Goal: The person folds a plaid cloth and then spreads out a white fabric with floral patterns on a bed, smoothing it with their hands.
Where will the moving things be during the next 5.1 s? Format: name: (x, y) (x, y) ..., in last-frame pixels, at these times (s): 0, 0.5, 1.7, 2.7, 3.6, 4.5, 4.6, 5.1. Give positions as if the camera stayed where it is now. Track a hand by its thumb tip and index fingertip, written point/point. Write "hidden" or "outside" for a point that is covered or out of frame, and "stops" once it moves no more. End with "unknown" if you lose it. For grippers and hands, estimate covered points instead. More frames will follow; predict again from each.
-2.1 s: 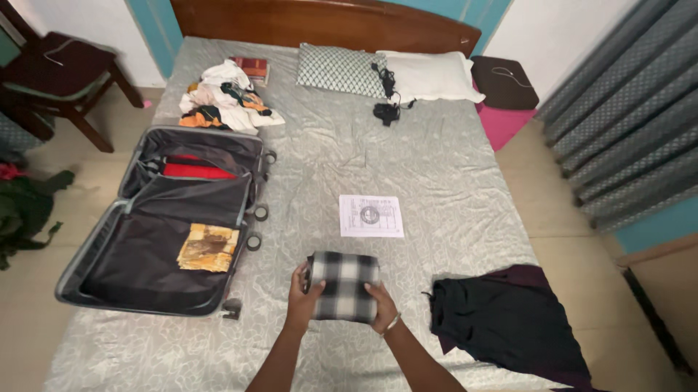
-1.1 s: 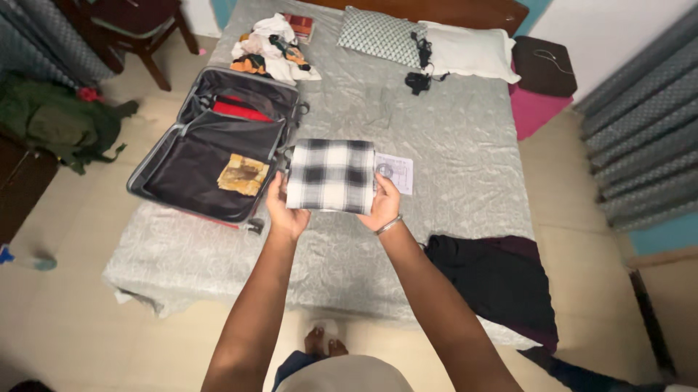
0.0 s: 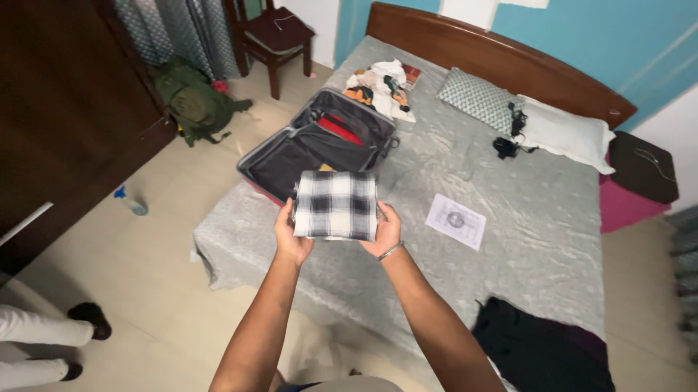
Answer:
folded black and white plaid cloth: (337, 205) (245, 186) (166, 100) (140, 63) (148, 40) (156, 21) (161, 20) (202, 19)
left hand: (288, 199)/(303, 192) (194, 181)/(209, 176) (121, 94)/(138, 92) (103, 47)/(121, 49) (121, 23)/(137, 28) outside/(147, 4) outside/(153, 4) (186, 0)/(197, 5)
right hand: (380, 201)/(362, 197) (288, 180)/(272, 176) (204, 94)/(188, 94) (176, 68)/(166, 65) (177, 46)/(169, 43) (181, 33)/(179, 30) (187, 33)/(185, 30) (223, 31)/(221, 28)

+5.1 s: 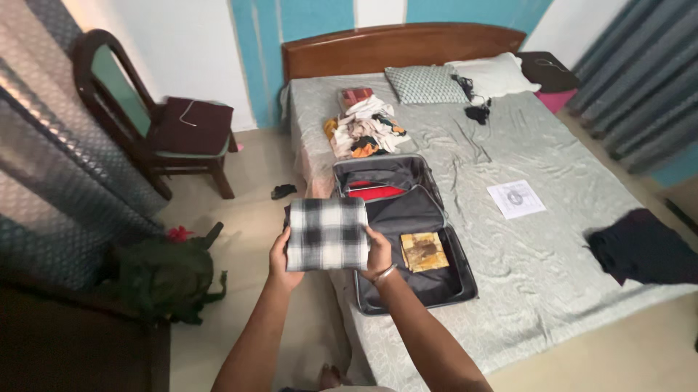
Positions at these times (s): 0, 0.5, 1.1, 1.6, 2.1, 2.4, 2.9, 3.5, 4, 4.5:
folded black and white plaid cloth: (326, 234) (343, 203) (347, 180) (369, 169) (395, 147) (409, 146) (427, 143) (428, 139) (451, 148) (466, 163)
left hand: (287, 228)/(301, 222) (309, 187)/(322, 184) (320, 156)/(333, 159) (345, 146)/(356, 150) (375, 124)/(384, 131) (392, 123)/(402, 128) (415, 118)/(425, 126) (422, 117)/(428, 127) (444, 127)/(450, 137) (459, 140)/(468, 148)
right hand: (369, 228)/(354, 225) (382, 206)/(369, 201) (380, 193)/(371, 188) (398, 185)/(388, 179) (421, 163)/(413, 158) (434, 162)/(424, 157) (448, 161)/(442, 157) (441, 153)/(445, 154) (463, 158)/(473, 162) (471, 177)/(485, 181)

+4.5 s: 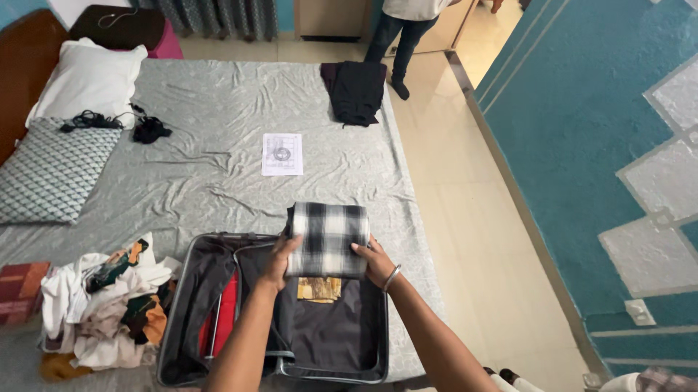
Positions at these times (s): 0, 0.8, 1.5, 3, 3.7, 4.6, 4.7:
folded black and white plaid cloth: (327, 240) (321, 238) (323, 244) (323, 265) (323, 276) stops
left hand: (296, 237)/(300, 223) (297, 230)/(295, 214) (300, 230)/(299, 217) (301, 246)/(303, 228) (312, 267)/(305, 252) (312, 265)/(310, 247) (314, 266)/(310, 247)
right hand: (353, 247)/(354, 228) (335, 235)/(339, 220) (335, 237)/(340, 221) (338, 259)/(343, 238) (333, 266)/(337, 252) (315, 268)/(321, 248) (315, 268)/(323, 248)

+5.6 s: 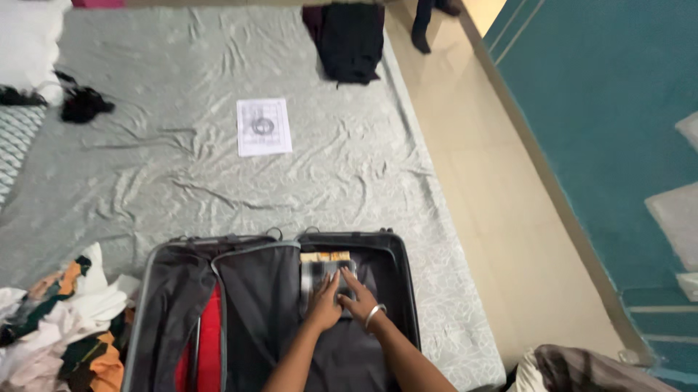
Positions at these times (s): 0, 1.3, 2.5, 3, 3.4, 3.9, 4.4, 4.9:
left hand: (341, 302)/(336, 270) (310, 348)/(292, 298) outside outside outside outside outside outside
right hand: (339, 299)/(342, 269) (408, 336)/(392, 284) outside outside outside outside outside outside

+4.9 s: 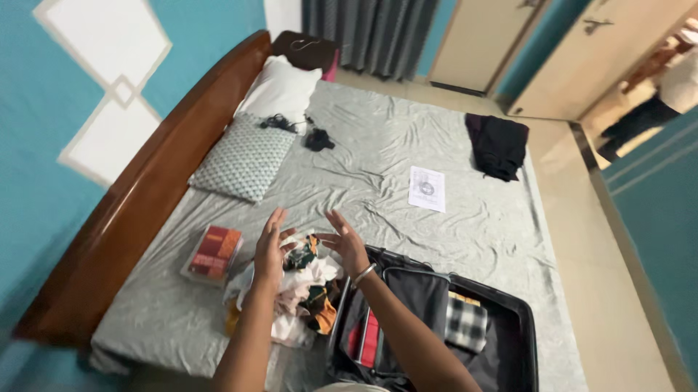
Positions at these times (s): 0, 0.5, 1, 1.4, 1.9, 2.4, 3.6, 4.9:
white garment: (242, 283) (242, 283) (242, 283) (242, 283) (242, 283) (268, 270) (267, 253) (378, 289)
left hand: (275, 224)/(278, 210) (276, 205)/(287, 194) (276, 210)/(286, 199) (276, 227)/(284, 222) (291, 275)/(288, 264) (286, 295)/(282, 287) (272, 270)/(269, 262) (391, 265)/(402, 259)
right hand: (343, 227)/(334, 211) (340, 222)/(336, 207) (345, 229)/(341, 216) (337, 236)/(333, 225) (328, 254)/(320, 248) (337, 261)/(330, 255) (350, 269)/(345, 263) (374, 308)/(379, 287)

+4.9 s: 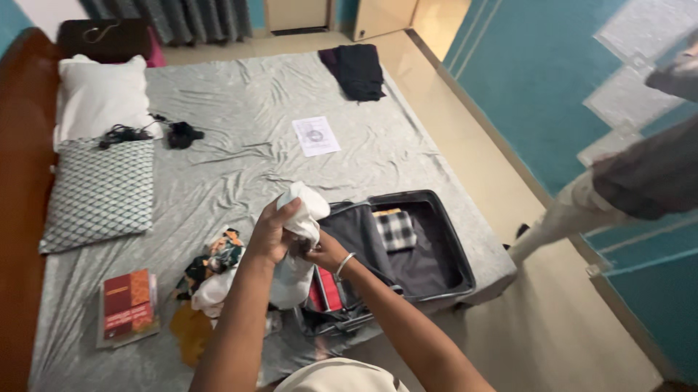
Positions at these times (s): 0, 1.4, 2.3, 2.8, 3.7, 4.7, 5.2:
white garment: (299, 234) (572, 210) (504, 187) (589, 202) outside outside outside
left hand: (295, 203)/(304, 195) (453, 214)/(456, 207) (423, 205)/(424, 203) (475, 210)/(475, 210) (559, 213)/(557, 211) (603, 159)/(600, 161) (638, 144)/(633, 145)
right hand: (305, 253)/(301, 235) (497, 226)/(466, 217) (477, 222)/(453, 210) (534, 225)/(505, 211) (617, 232)/(579, 218) (645, 174)/(619, 167) (667, 155)/(653, 155)

